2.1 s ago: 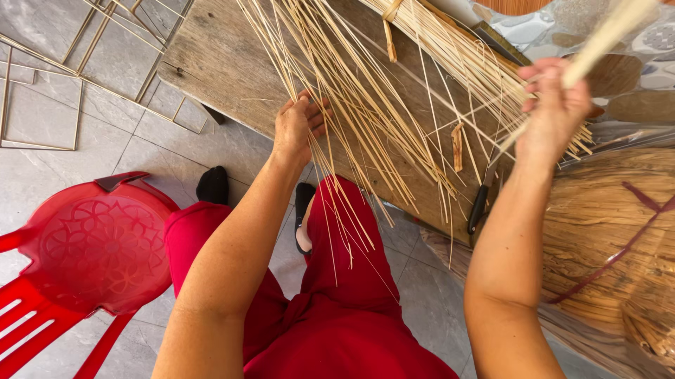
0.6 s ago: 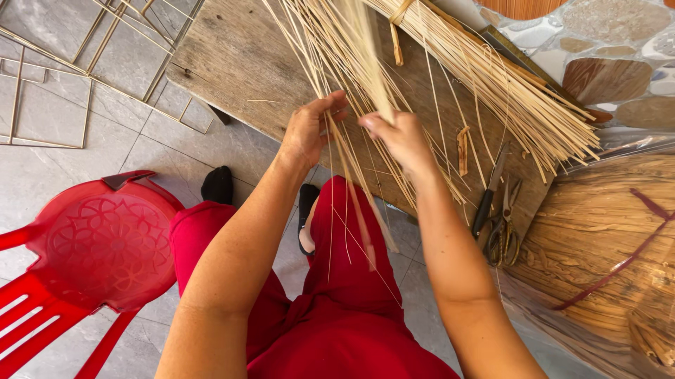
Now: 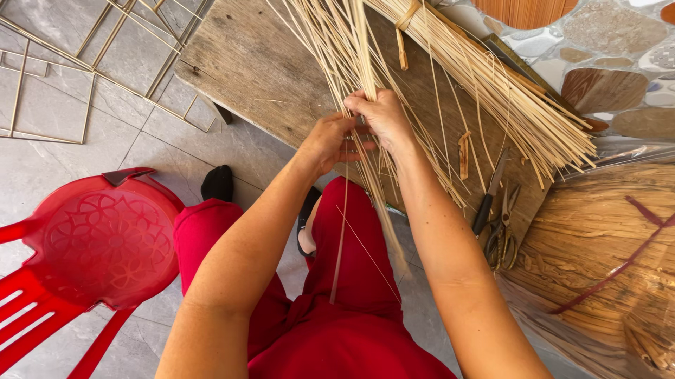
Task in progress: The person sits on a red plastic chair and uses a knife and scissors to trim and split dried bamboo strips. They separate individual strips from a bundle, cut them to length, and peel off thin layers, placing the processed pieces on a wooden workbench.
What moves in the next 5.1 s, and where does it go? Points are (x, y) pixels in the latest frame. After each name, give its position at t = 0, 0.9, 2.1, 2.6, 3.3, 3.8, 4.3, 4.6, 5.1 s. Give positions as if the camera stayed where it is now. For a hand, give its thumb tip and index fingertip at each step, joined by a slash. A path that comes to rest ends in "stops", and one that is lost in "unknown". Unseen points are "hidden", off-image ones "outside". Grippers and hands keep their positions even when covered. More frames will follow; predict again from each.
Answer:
small bunch of thin bamboo strips: (366, 74) (461, 110) (414, 91) (420, 106) (446, 114) (341, 96) (383, 96) (381, 103) (449, 88)
single thin bamboo strip: (344, 200) (342, 182) (341, 178) (340, 163) (247, 152) hidden hidden hidden hidden
left hand: (350, 114)/(362, 116) (338, 111)/(349, 104) (357, 98)/(329, 71) (256, 67)/(258, 57) (254, 209)/(250, 210) (320, 193)/(303, 195) (306, 96)/(308, 94) (307, 62)/(314, 68) (311, 64)/(312, 68)
right hand: (350, 99)/(350, 102) (446, 152)/(439, 145) (404, 140)/(396, 142) (405, 150)/(395, 150) (429, 137)/(434, 133) (341, 130)/(352, 126) (376, 136)/(376, 135) (383, 146)/(382, 144) (434, 131)/(436, 130)

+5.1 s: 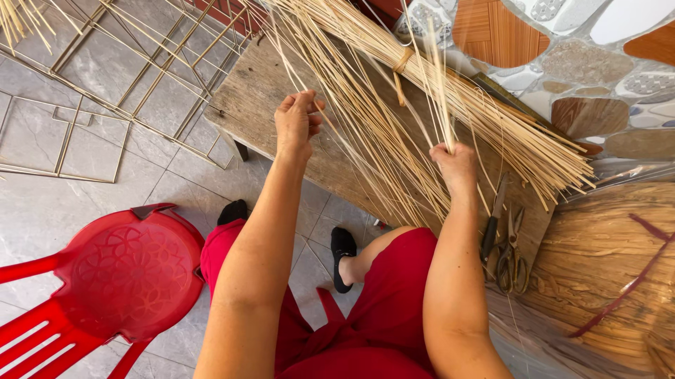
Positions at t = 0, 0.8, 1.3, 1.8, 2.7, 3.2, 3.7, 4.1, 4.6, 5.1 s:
small bunch of thin bamboo strips: (443, 111) (448, 108) (627, 174) (476, 125) (413, 123) (515, 149) (486, 139) (386, 116) (369, 111) (399, 110)
left hand: (313, 92)/(314, 96) (345, 119)/(348, 122) (353, 137)/(349, 145) (389, 135)/(388, 133) (245, 78)/(251, 60) (135, 99)/(151, 93) (291, 191)/(273, 176) (314, 148)/(312, 130) (355, 166)/(348, 141) (349, 170)/(361, 174)
right hand: (432, 150)/(434, 150) (424, 138)/(423, 138) (566, 171)/(559, 178) (444, 163)/(443, 160) (407, 166)/(408, 164) (480, 138)/(465, 137) (466, 133)/(437, 133) (357, 126)/(342, 128) (354, 124)/(335, 136) (373, 127)/(354, 136)

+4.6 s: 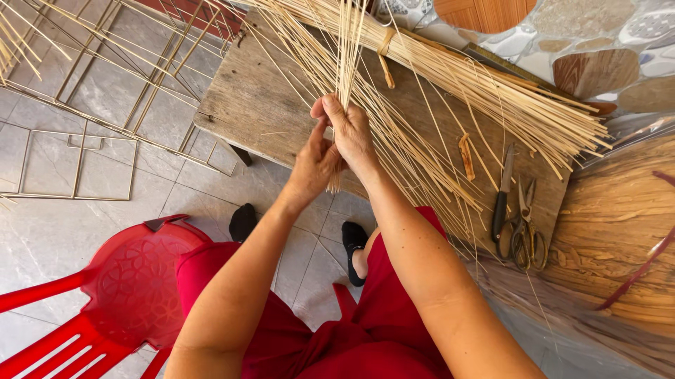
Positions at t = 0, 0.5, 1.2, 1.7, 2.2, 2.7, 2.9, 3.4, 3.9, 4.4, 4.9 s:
small bunch of thin bamboo strips: (345, 84) (373, 76) (349, 141) (352, 218) (320, 239) (327, 238) (334, 241) (329, 236) (354, 244) (299, 222) (298, 216)
large metal scissors with looped handles: (520, 226) (520, 226) (520, 226) (520, 226) (515, 249) (453, 215) (451, 208) (475, 211) (482, 202) (452, 182) (363, 194)
left hand: (339, 144)/(331, 120) (331, 146)/(344, 150) (337, 173)/(347, 169) (337, 256)/(342, 247) (305, 282)/(310, 276) (299, 292)/(302, 285) (302, 293)/(305, 285) (300, 289)/(303, 272) (313, 295)/(317, 277) (294, 277)/(307, 264) (313, 241)/(321, 235)
right hand: (328, 98)/(314, 114) (347, 96)/(330, 110) (522, 249)/(548, 239) (540, 253)/(553, 240) (513, 302)/(523, 261) (461, 308)/(453, 253) (457, 295)/(450, 249) (478, 312)/(474, 259) (476, 303)/(484, 255) (437, 263)/(434, 235) (351, 252)/(351, 227)

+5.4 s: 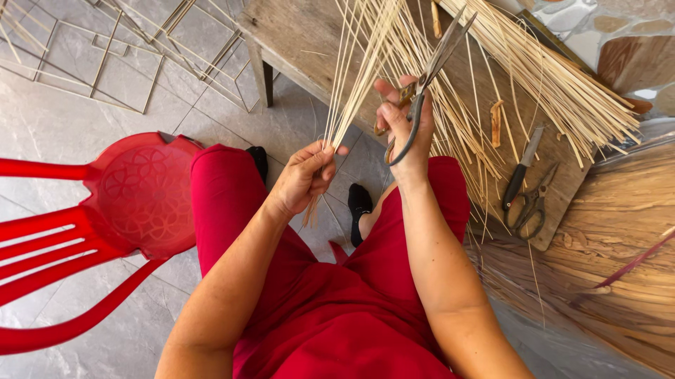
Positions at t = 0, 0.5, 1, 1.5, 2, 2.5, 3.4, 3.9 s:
small bunch of thin bamboo strips: (343, 111) (347, 109) (339, 108) (333, 111) (249, 93) (339, 116) (310, 106) (369, 97)
large metal scissors with looped handles: (421, 86) (429, 85) (433, 94) (439, 99) (508, 109) (450, 102) (393, 120) (331, 131)
left hand: (328, 148)/(343, 151) (338, 151)/(354, 155) (334, 148)/(348, 154) (330, 146)/(345, 155) (277, 127)/(289, 132) (352, 162)/(357, 165) (308, 137)/(327, 140) (333, 149)/(328, 149)
right hand: (385, 106)/(399, 81) (394, 102)/(406, 83) (395, 109)/(407, 90) (399, 112)/(414, 95) (466, 109)/(482, 97) (411, 112)/(429, 99) (372, 130)/(382, 114) (336, 135)/(337, 120)

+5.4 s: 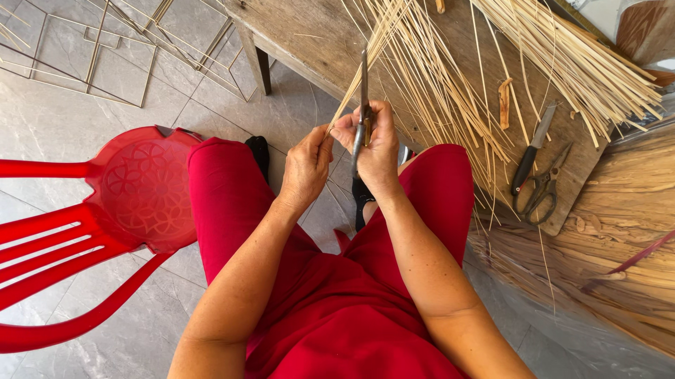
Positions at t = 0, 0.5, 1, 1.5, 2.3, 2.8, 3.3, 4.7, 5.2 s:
small bunch of thin bamboo strips: (353, 89) (330, 99) (312, 96) (291, 103) (287, 113) (276, 112) (266, 107) (321, 103) (342, 102)
large metal scissors with looped handles: (364, 114) (365, 121) (339, 136) (345, 138) (374, 122) (402, 106) (434, 101) (409, 92) (411, 94)
left hand: (332, 137)/(335, 129) (324, 132)/(339, 127) (308, 125)/(315, 135) (297, 117)/(307, 124) (288, 107)/(298, 113) (286, 102)/(295, 110) (270, 101)/(276, 110) (336, 121)/(342, 112) (354, 128)/(358, 126)
right hand: (337, 127)/(356, 113) (339, 130)/(354, 120) (322, 146)/(336, 137) (321, 159)/(337, 150) (342, 147)/(356, 132) (365, 132)/(378, 116) (396, 128)/(412, 112) (382, 113)/(388, 99) (386, 118)/(390, 106)

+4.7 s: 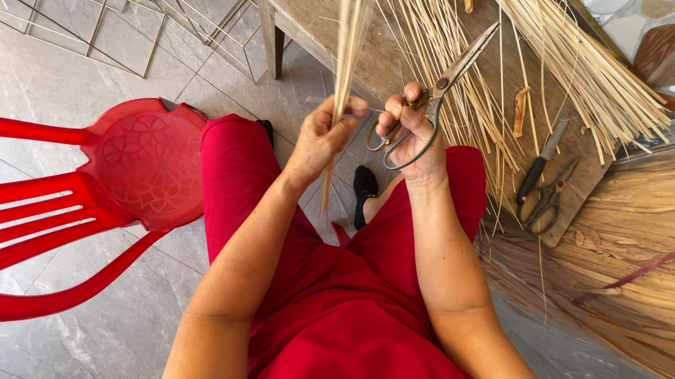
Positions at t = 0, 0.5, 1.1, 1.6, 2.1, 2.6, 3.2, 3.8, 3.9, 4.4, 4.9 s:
small bunch of thin bamboo strips: (342, 95) (362, 95) (299, 86) (310, 100) (267, 97) (307, 108) (324, 103) (315, 95) (319, 93) (329, 91) (331, 87)
large metal scissors with looped handles: (436, 93) (436, 95) (526, 183) (386, 162) (369, 170) (352, 148) (378, 138) (518, 142) (511, 150) (498, 154) (500, 155)
left hand: (355, 115)/(361, 106) (372, 123)/(375, 122) (328, 105)/(330, 105) (337, 119)/(341, 116) (272, 85)/(293, 85) (314, 103)/(334, 92) (329, 104)/(344, 105) (321, 103)/(333, 107) (326, 103)/(338, 107) (333, 103)/(345, 107) (336, 101)/(349, 106)
right hand: (406, 112)/(412, 98) (407, 117)/(412, 105) (482, 187)/(493, 175) (355, 171)/(366, 164) (356, 183)/(364, 175) (329, 162)/(344, 151) (351, 149)/(362, 139) (495, 154)/(517, 137) (490, 165)/(518, 148) (488, 177)/(511, 155) (506, 176)/(518, 163)

